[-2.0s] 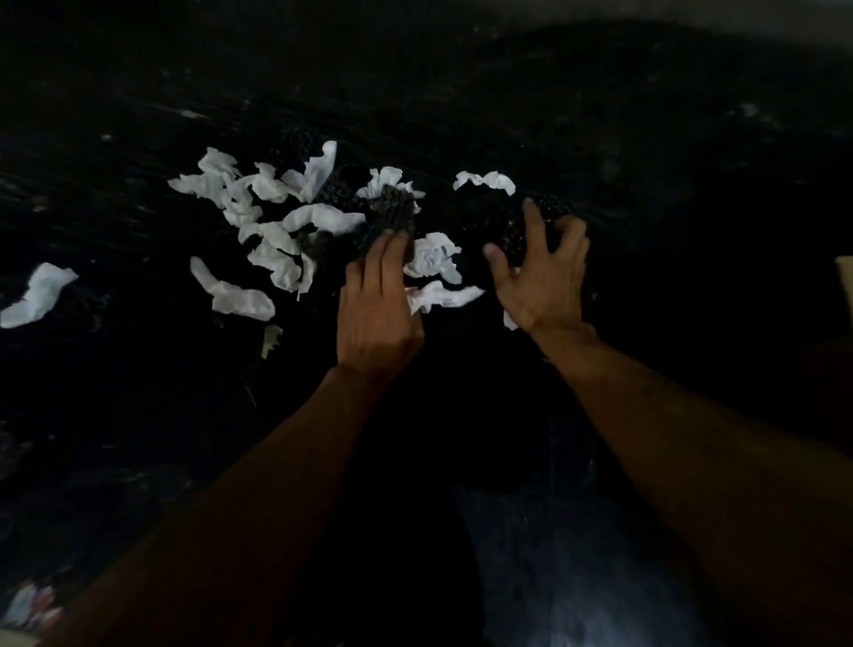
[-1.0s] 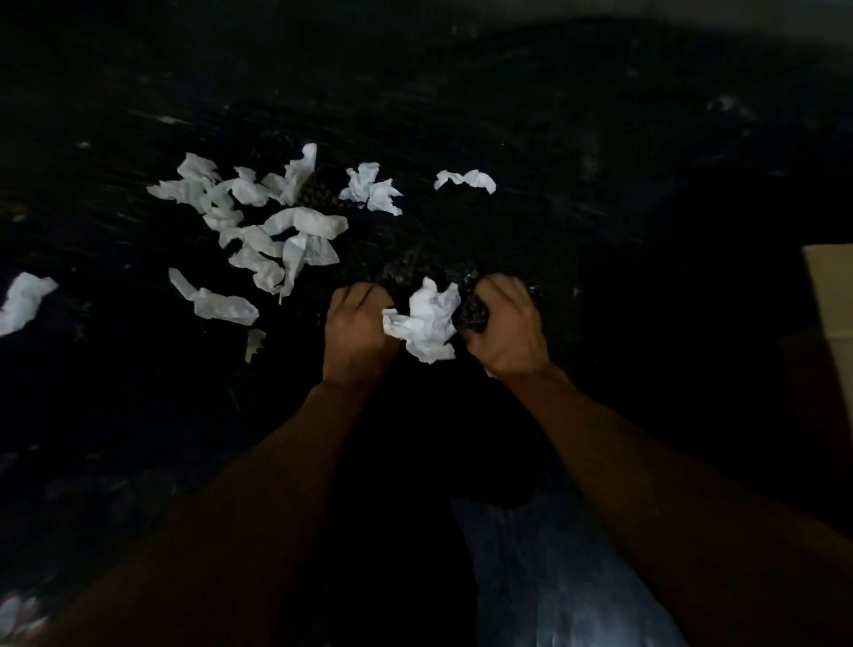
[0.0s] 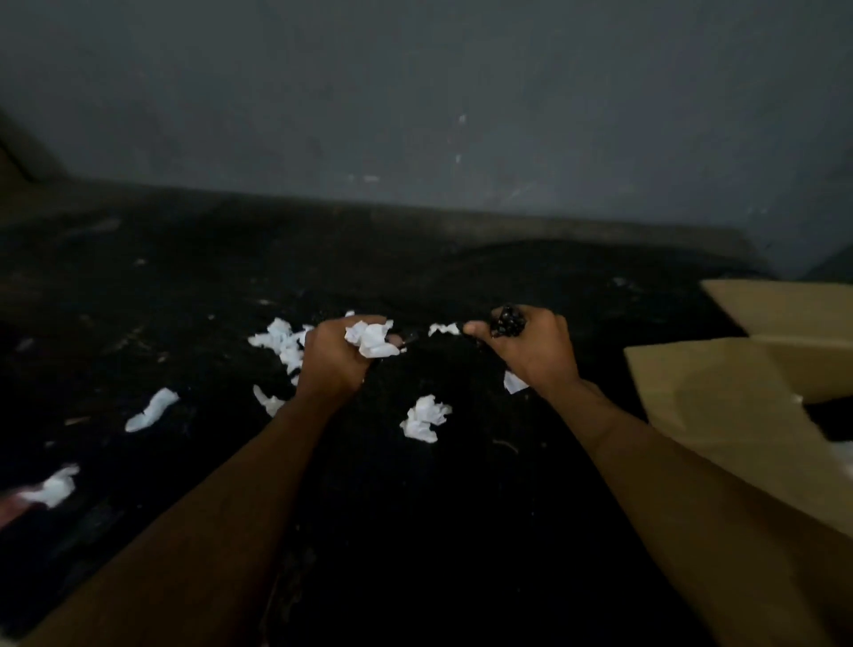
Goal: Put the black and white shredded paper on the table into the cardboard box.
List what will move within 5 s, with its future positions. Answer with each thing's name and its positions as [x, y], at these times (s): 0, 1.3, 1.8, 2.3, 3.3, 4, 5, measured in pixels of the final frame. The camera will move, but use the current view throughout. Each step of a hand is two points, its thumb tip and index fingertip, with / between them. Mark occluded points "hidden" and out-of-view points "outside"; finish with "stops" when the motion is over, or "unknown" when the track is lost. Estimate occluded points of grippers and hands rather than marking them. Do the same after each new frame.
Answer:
handful of white and black paper: [371, 339] outside outside outside outside hidden hidden
handful of mostly black shredded paper: [508, 321] outside outside outside hidden hidden hidden
small bunch of white and black paper scraps: [425, 419] [425, 419] [425, 419] [425, 419] [425, 419] [425, 419] [407, 404]
left hand: [399, 343]/[396, 337] outside outside outside [624, 611]/[518, 521] [285, 490]/[261, 457] [301, 407]/[299, 403]
right hand: [466, 325]/[491, 333] outside outside outside [711, 567]/[703, 452] [364, 479]/[394, 434] [412, 420]/[406, 405]

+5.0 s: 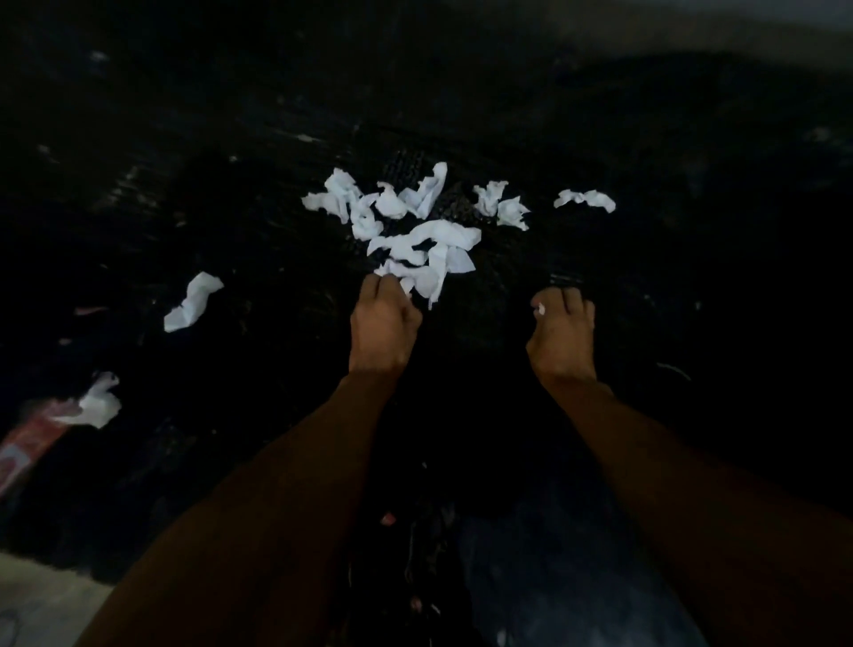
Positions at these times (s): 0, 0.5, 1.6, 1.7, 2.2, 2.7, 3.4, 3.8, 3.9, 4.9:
bunch of white and black paper scraps: [407, 237] [413, 225] [446, 233] [445, 239] [382, 197] [358, 212] [359, 273] [370, 271] [348, 278] [151, 391]
small bunch of white and black paper scraps: [541, 310] [526, 177] [569, 194] [562, 193] [551, 161] [504, 186] [478, 245] [473, 255] [469, 245] [206, 312]
crumpled white paper scrap: [93, 403] [93, 403] [93, 403] [93, 403] [93, 403] [93, 403] [93, 403] [93, 403] [93, 403] [66, 384]
left hand: [401, 309]/[399, 305] [490, 270]/[454, 207] [447, 230]/[439, 207] [460, 241]/[443, 227] [397, 191]/[391, 169] [366, 212]/[357, 198] [373, 272]/[352, 271] [379, 258]/[356, 268] [354, 265]/[329, 272] [145, 381]/[117, 366]
right hand: [548, 331]/[537, 310] [508, 183]/[508, 156] [567, 196]/[563, 189] [557, 212]/[550, 196] [543, 159]/[544, 145] [484, 196]/[493, 186] [454, 254]/[465, 246] [461, 243]/[465, 221] [455, 246]/[457, 222] [165, 337]/[179, 301]

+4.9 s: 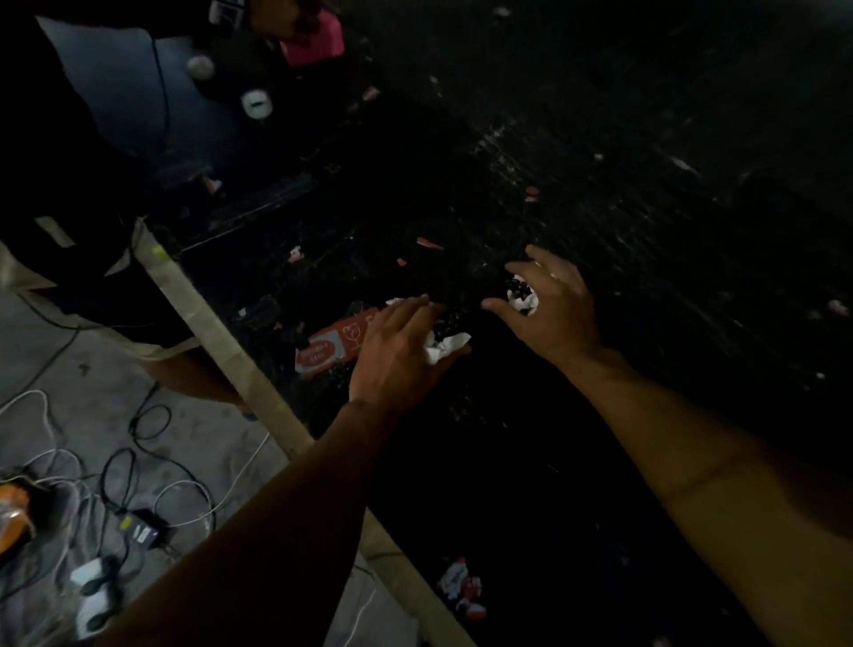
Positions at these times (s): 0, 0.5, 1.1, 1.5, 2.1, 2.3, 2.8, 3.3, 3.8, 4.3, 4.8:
bunch of white and black paper scraps: [443, 343] [443, 303] hidden hidden hidden hidden hidden hidden hidden hidden hidden
small bunch of white and black paper scraps: [522, 296] [550, 305] hidden hidden hidden hidden hidden hidden hidden hidden hidden
left hand: [466, 340]/[438, 309] [472, 323]/[450, 278] unknown
right hand: [485, 303]/[506, 273] [512, 315]/[536, 260] unknown

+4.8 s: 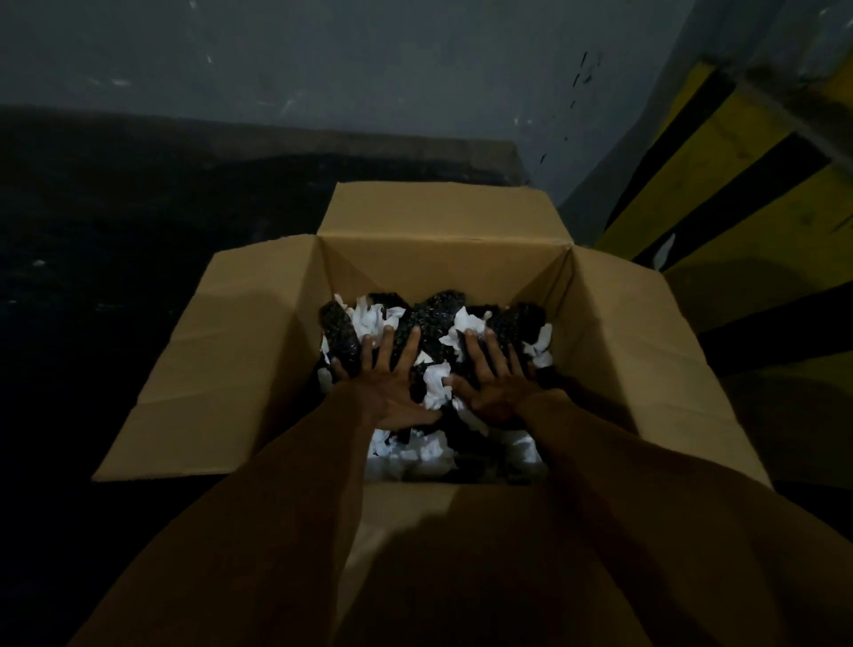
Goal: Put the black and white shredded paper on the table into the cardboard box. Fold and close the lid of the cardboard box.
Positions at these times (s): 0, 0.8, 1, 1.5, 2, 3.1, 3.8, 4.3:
left hand: [446, 409]/[417, 329] [450, 396]/[420, 287] [503, 384]/[473, 296] [457, 427]/[418, 331] [428, 340]/[374, 290] [439, 430]/[387, 318] [403, 398]/[399, 349] [437, 372]/[391, 276]
right hand: [444, 377]/[466, 333] [467, 348]/[477, 334] [490, 342]/[501, 331] [466, 383]/[490, 345] [451, 328]/[480, 290] [447, 402]/[496, 319] [477, 434]/[475, 365] [487, 368]/[521, 284]

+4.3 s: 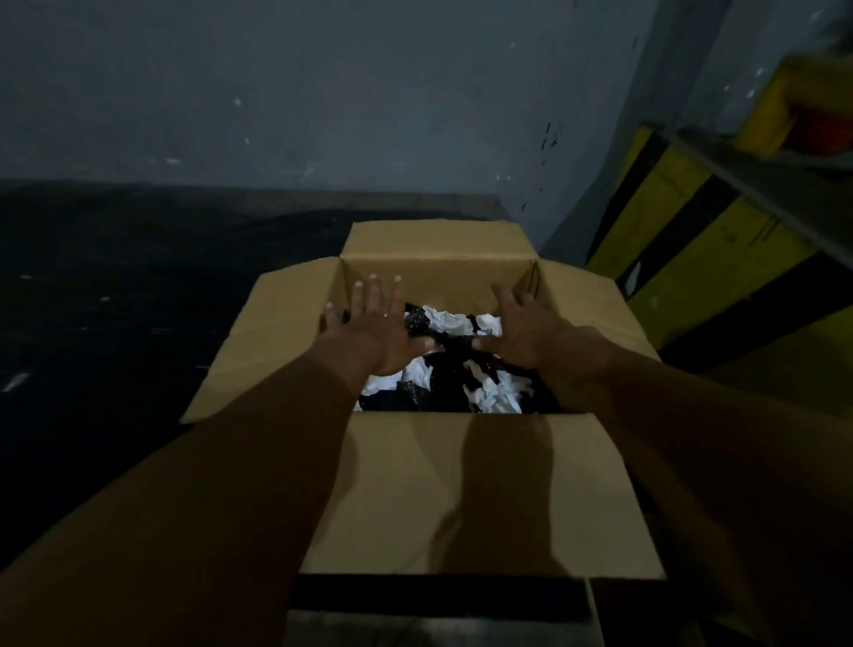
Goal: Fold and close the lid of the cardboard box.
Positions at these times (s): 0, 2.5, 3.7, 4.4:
cardboard box: [446, 400] [418, 388] [451, 353] [445, 343]
left hand: [433, 340]/[398, 275] [239, 371]/[233, 382] [390, 284]/[400, 275] [389, 280]/[338, 237]
right hand: [471, 339]/[493, 280] [485, 412]/[496, 379] [500, 289]/[501, 291] [501, 280]/[549, 242]

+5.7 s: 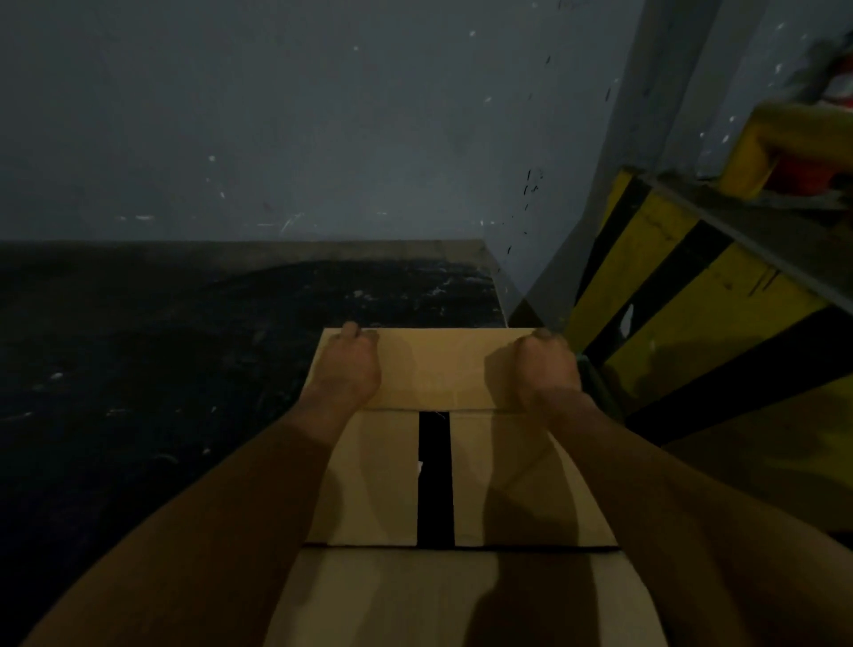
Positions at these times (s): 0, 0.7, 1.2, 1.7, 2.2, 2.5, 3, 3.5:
cardboard box: [437, 467] [439, 505] [431, 581] outside [431, 533] [440, 494] [433, 467] [433, 485]
left hand: [370, 352]/[373, 330] [425, 436]/[416, 390] outside/[413, 535] outside/[401, 646] [349, 408]/[356, 316] [405, 403]/[394, 349] [402, 414]/[390, 381] [409, 451]/[392, 406]
right hand: [523, 354]/[522, 356] [457, 431]/[483, 384] [460, 598]/[495, 540] outside [478, 423]/[488, 348] [460, 408]/[483, 355] [459, 416]/[475, 378] [460, 448]/[480, 403]

